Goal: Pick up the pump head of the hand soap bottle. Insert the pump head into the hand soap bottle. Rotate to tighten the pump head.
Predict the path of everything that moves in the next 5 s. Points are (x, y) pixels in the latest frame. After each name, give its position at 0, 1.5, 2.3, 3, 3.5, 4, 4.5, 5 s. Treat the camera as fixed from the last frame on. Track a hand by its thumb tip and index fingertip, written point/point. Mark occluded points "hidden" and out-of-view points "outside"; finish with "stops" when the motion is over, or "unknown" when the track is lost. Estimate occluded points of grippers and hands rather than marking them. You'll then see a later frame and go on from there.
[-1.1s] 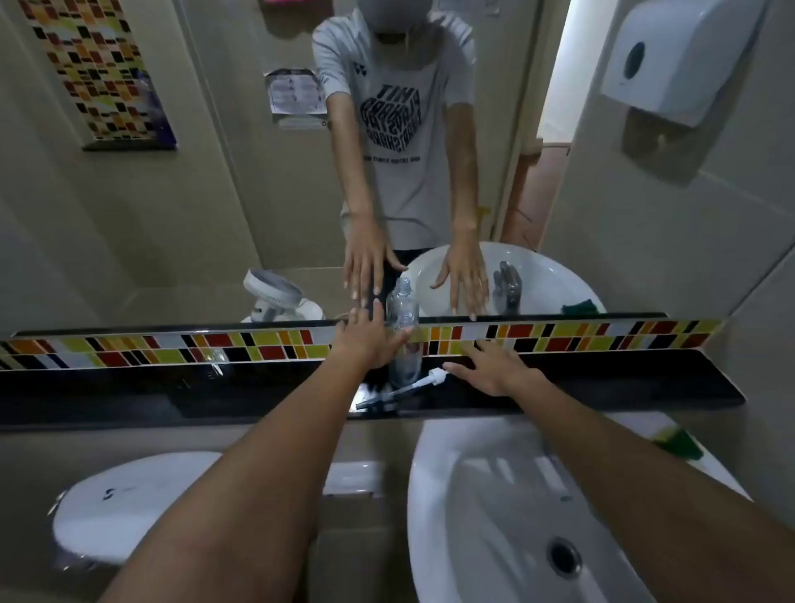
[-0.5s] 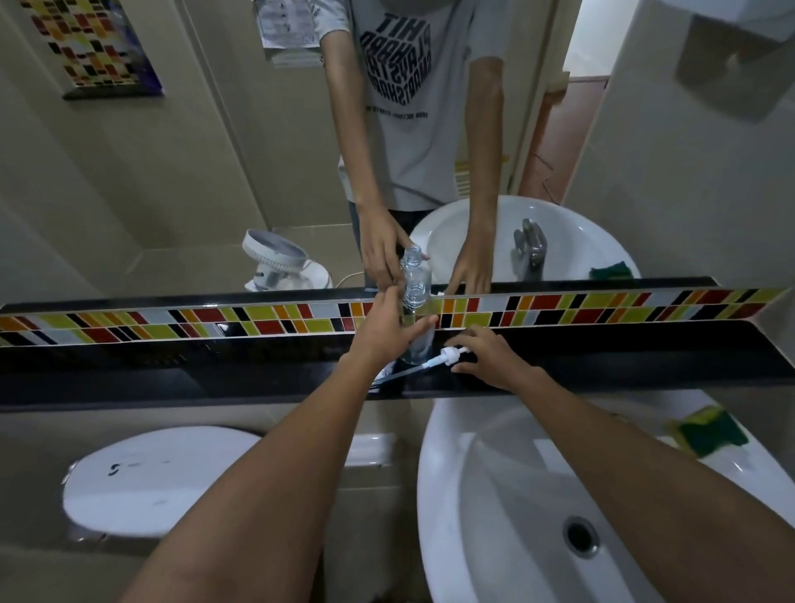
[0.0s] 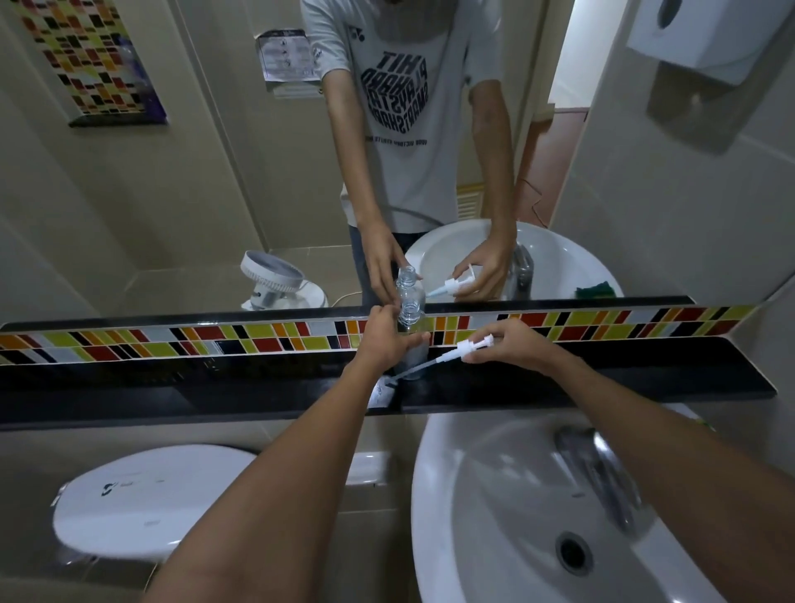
white soap pump head with tube: (465, 349) (418, 278) (417, 305) stops
right hand: (465, 359)/(467, 350) (422, 297)/(423, 274) (412, 326)/(432, 319) (410, 333)/(414, 299) (410, 329)/(412, 297) (408, 331)/(415, 299) (406, 329)/(413, 297) (414, 320)/(414, 300)

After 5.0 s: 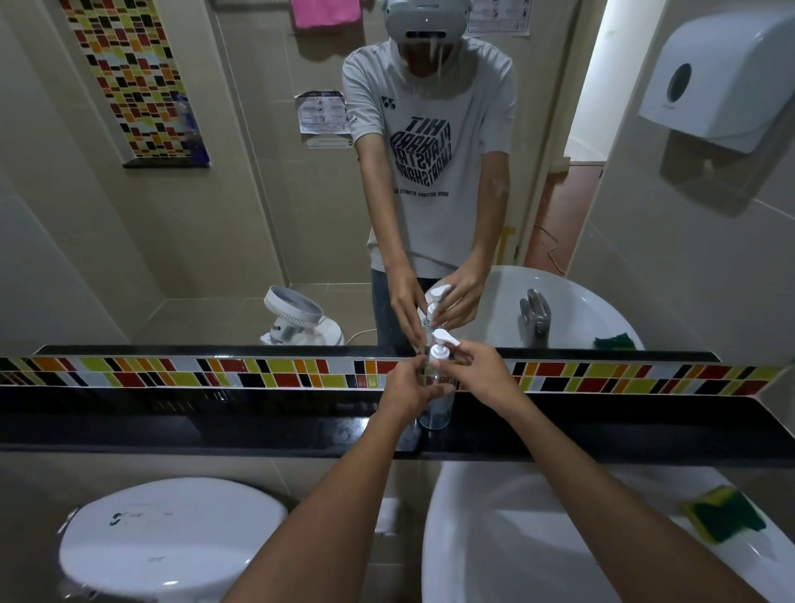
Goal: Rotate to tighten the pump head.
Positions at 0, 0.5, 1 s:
right hand: (434, 364)/(434, 344) (429, 363)/(436, 341) (447, 326)/(432, 326)

